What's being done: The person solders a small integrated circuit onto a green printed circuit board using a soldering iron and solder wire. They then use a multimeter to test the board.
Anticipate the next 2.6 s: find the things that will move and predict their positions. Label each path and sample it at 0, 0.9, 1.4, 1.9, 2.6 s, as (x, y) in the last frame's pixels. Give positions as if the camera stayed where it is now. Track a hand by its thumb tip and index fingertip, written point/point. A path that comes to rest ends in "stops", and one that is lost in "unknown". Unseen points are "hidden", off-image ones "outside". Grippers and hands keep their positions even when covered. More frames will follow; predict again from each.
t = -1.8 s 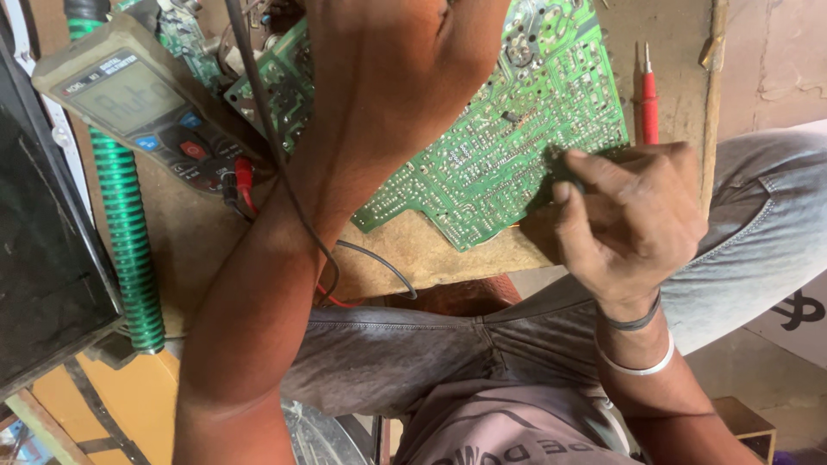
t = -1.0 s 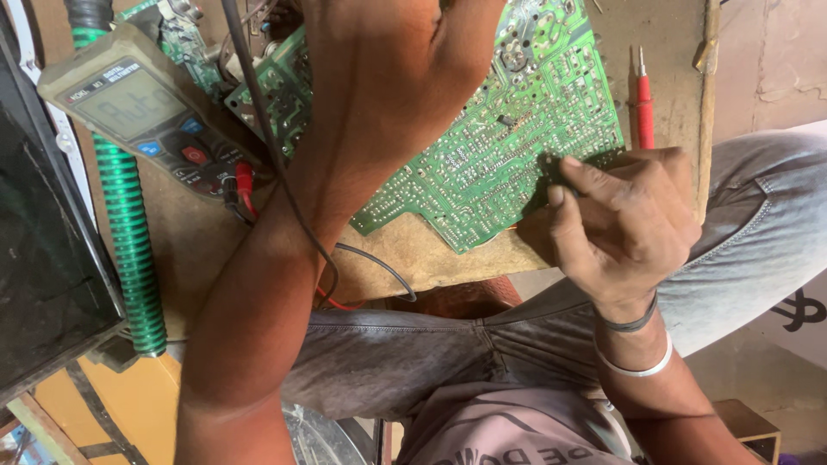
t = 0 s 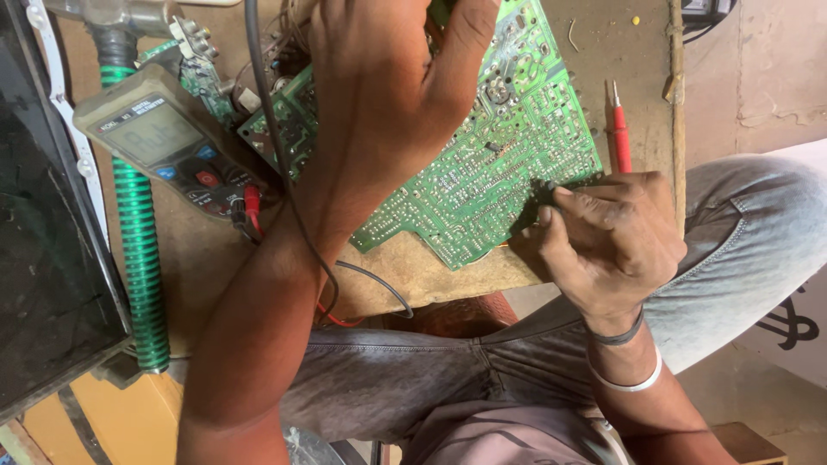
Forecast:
small black integrated circuit: (545, 195) (537, 191) (541, 190) (528, 198) (529, 197)
left hand: outside/(457, 11) outside/(447, 32) (469, 6)/(450, 24) (475, 6)/(449, 27) (474, 11)/(448, 47)
right hand: (546, 203)/(566, 192) (544, 206)/(559, 175) (537, 205)/(555, 177) stops

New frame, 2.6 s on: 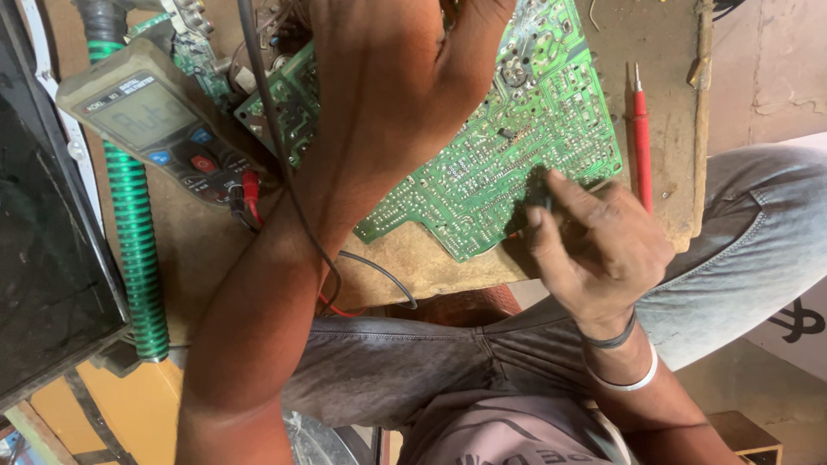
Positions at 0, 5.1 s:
small black integrated circuit: (539, 191) (494, 213)
right hand: (543, 203)/(565, 175) (498, 223)/(512, 196)

